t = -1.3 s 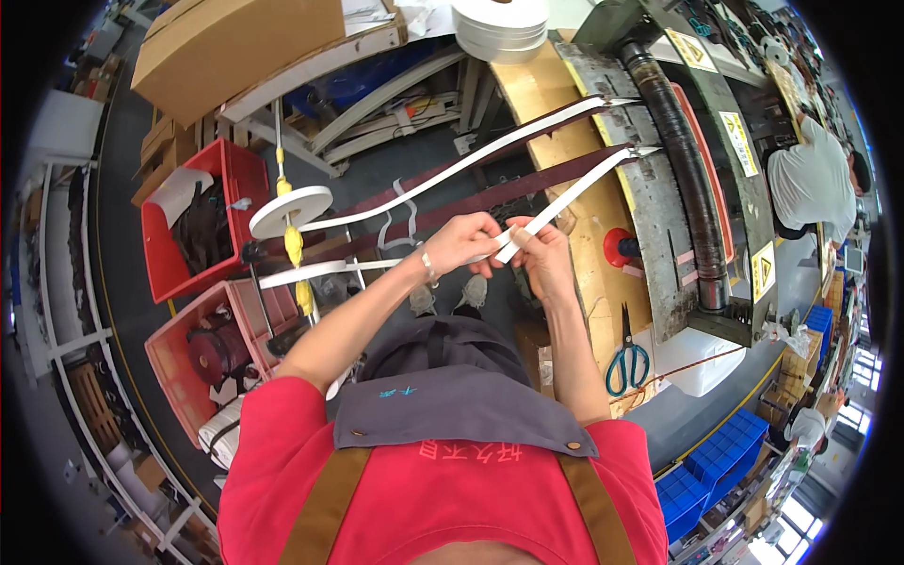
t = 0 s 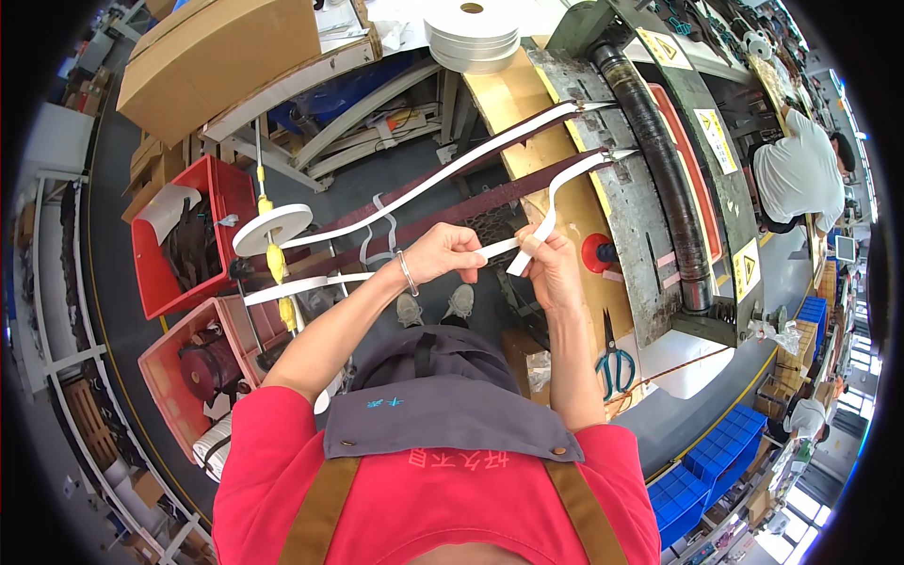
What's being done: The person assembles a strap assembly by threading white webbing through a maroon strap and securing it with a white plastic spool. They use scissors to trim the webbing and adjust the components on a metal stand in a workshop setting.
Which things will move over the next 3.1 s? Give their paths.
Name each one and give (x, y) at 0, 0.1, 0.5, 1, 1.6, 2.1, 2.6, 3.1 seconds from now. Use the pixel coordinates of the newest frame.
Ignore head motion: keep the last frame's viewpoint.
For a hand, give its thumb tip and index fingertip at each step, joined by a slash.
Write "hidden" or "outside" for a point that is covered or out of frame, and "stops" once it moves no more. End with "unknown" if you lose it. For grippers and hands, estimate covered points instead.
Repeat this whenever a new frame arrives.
long white webbing strip: (356, 277) (359, 272) (367, 279) (371, 279) (371, 278) (372, 279) (374, 279) (366, 279)
left hand: (483, 260)/(480, 263) (480, 258)/(479, 260) (494, 254)/(497, 258) (494, 256)/(498, 262) (494, 255)/(499, 260) (496, 255)/(499, 260) (500, 249)/(501, 259) (488, 250)/(488, 253)
right hand: (524, 236)/(521, 231) (518, 237)/(515, 232) (526, 231)/(528, 224) (527, 223)/(529, 220) (526, 223)/(527, 218) (526, 223)/(527, 220) (524, 224)/(528, 221) (490, 241)/(475, 238)

